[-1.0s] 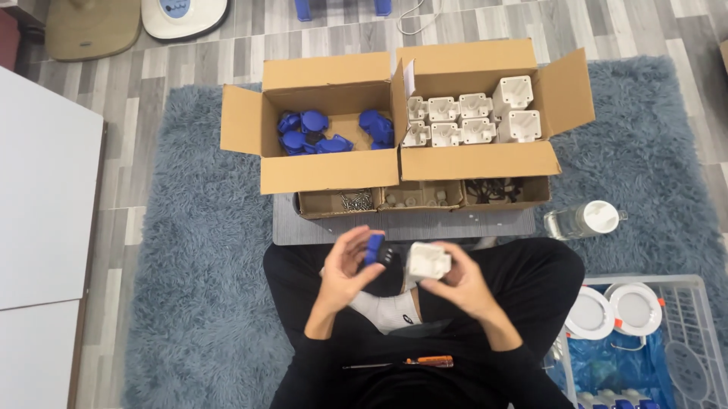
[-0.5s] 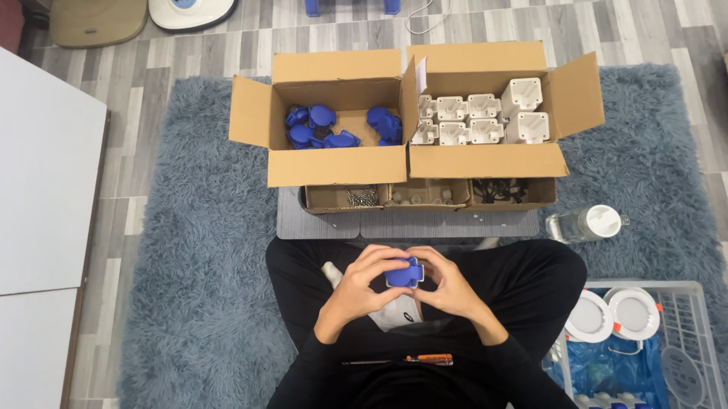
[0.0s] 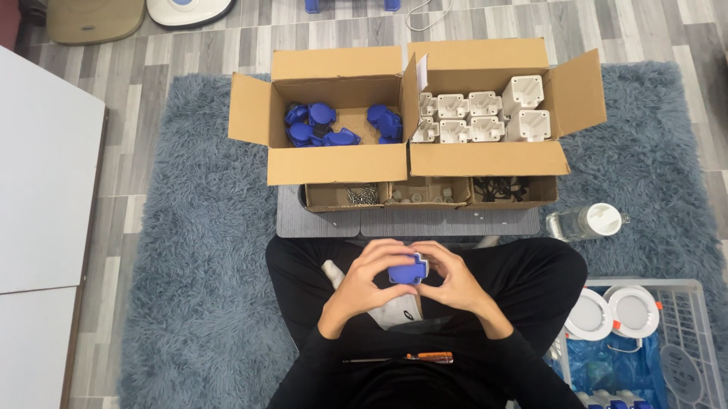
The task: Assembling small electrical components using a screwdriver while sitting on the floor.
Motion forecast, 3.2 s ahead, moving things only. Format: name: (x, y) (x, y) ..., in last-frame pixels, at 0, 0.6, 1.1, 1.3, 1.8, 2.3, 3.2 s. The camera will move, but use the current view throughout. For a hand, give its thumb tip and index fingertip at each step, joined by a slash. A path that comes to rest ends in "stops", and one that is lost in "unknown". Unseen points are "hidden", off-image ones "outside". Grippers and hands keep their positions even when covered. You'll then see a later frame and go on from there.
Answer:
blue socket cover with black insert: (406, 270) (389, 275) (377, 270) (364, 262) (353, 259) (350, 257) (355, 255)
white square socket housing: (419, 267) (395, 262) (387, 257) (377, 248) stops
left hand: (417, 289)/(415, 259) (404, 277)/(399, 242) (393, 269)/(387, 246) (378, 258)/(375, 238) (367, 256)/(363, 234) (355, 247)/(359, 234) (365, 245)/(366, 233)
right hand: (412, 287)/(410, 251) (398, 289)/(391, 256) (416, 218)/(415, 197) (412, 197)/(416, 195) (414, 191)/(427, 191) (411, 195)/(428, 195) (415, 234)/(410, 221)

